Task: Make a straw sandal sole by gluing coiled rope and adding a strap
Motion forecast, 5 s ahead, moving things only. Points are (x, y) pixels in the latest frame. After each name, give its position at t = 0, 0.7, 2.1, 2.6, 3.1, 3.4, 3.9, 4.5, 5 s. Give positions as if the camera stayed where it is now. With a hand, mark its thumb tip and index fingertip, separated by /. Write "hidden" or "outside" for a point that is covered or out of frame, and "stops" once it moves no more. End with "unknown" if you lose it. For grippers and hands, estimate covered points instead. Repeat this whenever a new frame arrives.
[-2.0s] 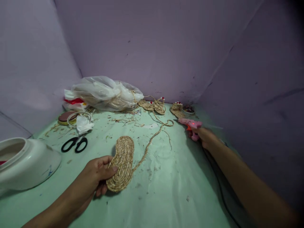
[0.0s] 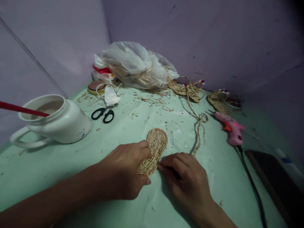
coiled straw sandal sole: (151, 153) (152, 153) (153, 152) (157, 151) stops
left hand: (146, 180)/(149, 166) (146, 173)/(146, 158) (156, 155)/(150, 153) (150, 163)/(149, 150) (151, 163)/(149, 151) (153, 162)/(150, 151) (154, 164)/(152, 150) (153, 155)/(151, 152) (152, 154)/(151, 151)
right hand: (164, 165)/(161, 168) (160, 166)/(165, 175) (161, 161)/(166, 170) (163, 162)/(165, 169) (173, 158)/(172, 166) (173, 158)/(171, 164) (170, 160)/(167, 160) (169, 165)/(170, 173) (168, 161)/(171, 169)

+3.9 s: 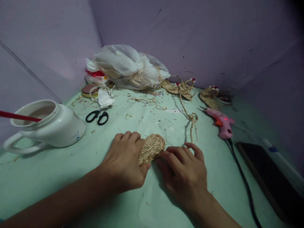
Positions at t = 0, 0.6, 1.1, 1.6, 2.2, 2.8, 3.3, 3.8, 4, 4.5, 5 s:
coiled straw sandal sole: (150, 149) (149, 149) (150, 149) (151, 149) (151, 148) (151, 150) (151, 149) (150, 151) (150, 150) (146, 153) (145, 153)
braided straw rope: (191, 130) (191, 133) (191, 133) (191, 132) (193, 132) (193, 134) (192, 134) stops
left hand: (147, 161)/(146, 148) (146, 153)/(145, 151) (146, 152)/(145, 150) (148, 159)/(145, 150) (145, 158)/(145, 150) (145, 162)/(150, 152) (147, 160)/(149, 155) (149, 161)/(150, 155) (148, 161)/(149, 156) (145, 163)/(149, 157) (146, 161)/(149, 146)
right hand: (161, 156)/(159, 157) (161, 161)/(163, 169) (160, 158)/(163, 164) (161, 157)/(163, 163) (163, 156)/(165, 161) (156, 164)/(150, 162) (155, 163)/(150, 160) (156, 165)/(152, 160) (154, 167)/(149, 160) (153, 164)/(148, 158) (155, 163)/(151, 151)

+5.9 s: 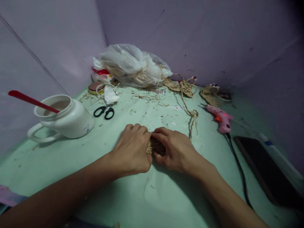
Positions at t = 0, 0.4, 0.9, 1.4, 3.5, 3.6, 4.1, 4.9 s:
coiled straw sandal sole: (150, 146) (151, 146) (151, 144) (150, 143) (149, 145) (149, 145) (149, 145) (157, 143)
braided straw rope: (191, 127) (192, 128) (191, 128) (191, 128) (201, 134) (201, 135) (197, 130) (193, 126)
right hand: (157, 152)/(150, 140) (157, 151)/(150, 141) (156, 152)/(153, 147) (156, 151)/(152, 151) (196, 135)/(189, 131) (197, 135)/(189, 131) (186, 135)/(182, 129) (218, 126)/(219, 119)

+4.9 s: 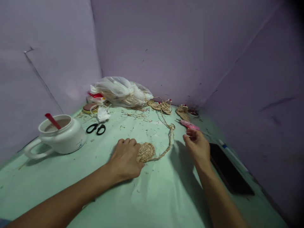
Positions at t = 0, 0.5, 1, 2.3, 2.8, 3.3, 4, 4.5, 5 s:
coiled straw sandal sole: (143, 153) (140, 146) (128, 131) (137, 140) stops
pink hot glue gun: (191, 127) (192, 128) (185, 125) (179, 150) (178, 150) (176, 150) (177, 150) (182, 148) (183, 147)
left hand: (144, 163)/(141, 153) (138, 153)/(139, 143) (130, 139)/(129, 126) (134, 148)/(136, 133) stops
right hand: (186, 135)/(188, 130) (190, 137)/(194, 136) (189, 133)/(190, 133) (171, 161)/(171, 161) (172, 161)/(172, 162) (170, 161)/(170, 163) (170, 161)/(169, 160) (174, 159)/(176, 161) (175, 158)/(178, 161)

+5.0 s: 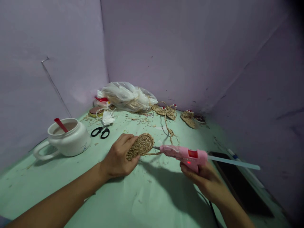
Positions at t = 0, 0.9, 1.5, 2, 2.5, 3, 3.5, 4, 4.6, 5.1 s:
coiled straw sandal sole: (140, 146) (141, 147) (141, 149) (140, 149) (135, 153) (137, 158) (137, 158) (137, 159) (133, 163) (137, 163)
pink hot glue gun: (188, 156) (188, 154) (187, 153) (206, 141) (202, 141) (198, 140) stops
braided straw rope: (171, 139) (171, 139) (171, 139) (171, 139) (171, 139) (165, 141) (166, 142) (168, 142) stops
left hand: (137, 155)/(141, 138) (137, 155)/(143, 139) (137, 156)/(143, 140) (137, 157)/(140, 142) (132, 161)/(135, 150) (132, 165)/(137, 154) (132, 165)/(138, 154) (132, 166)/(139, 155) (144, 157)/(138, 139) (140, 171)/(144, 150)
right hand: (179, 167)/(183, 171) (181, 164)/(187, 170) (182, 163)/(190, 173) (199, 143)/(198, 148) unknown

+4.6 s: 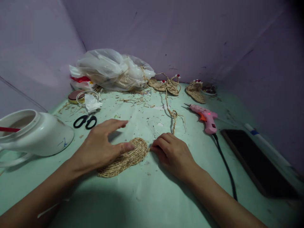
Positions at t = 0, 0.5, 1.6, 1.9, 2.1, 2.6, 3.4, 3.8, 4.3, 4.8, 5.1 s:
coiled straw sandal sole: (124, 158) (131, 154) (132, 155) (132, 156) (133, 156) (133, 155) (132, 156) (130, 158) (131, 156) stops
braided straw rope: (173, 127) (172, 127) (171, 124) (171, 125) (172, 123) (162, 124) (153, 126) (153, 128) (149, 126) stops
left hand: (137, 150)/(130, 127) (137, 163)/(140, 138) (135, 166)/(141, 134) (135, 168)/(143, 135) (135, 169)/(144, 136) (136, 165)/(144, 136) (136, 166)/(144, 137) (129, 174)/(139, 146) (128, 167)/(132, 155) (129, 167)/(132, 154) (135, 165)/(137, 149)
right hand: (153, 146)/(153, 149) (152, 152)/(150, 151) (153, 147)/(153, 147) (153, 147)/(153, 148) (152, 147)/(151, 147) (153, 148)/(151, 150) (147, 160)/(148, 150) (149, 164)/(148, 161) (140, 168)/(137, 165) (152, 164)/(147, 156) (148, 161)/(143, 157)

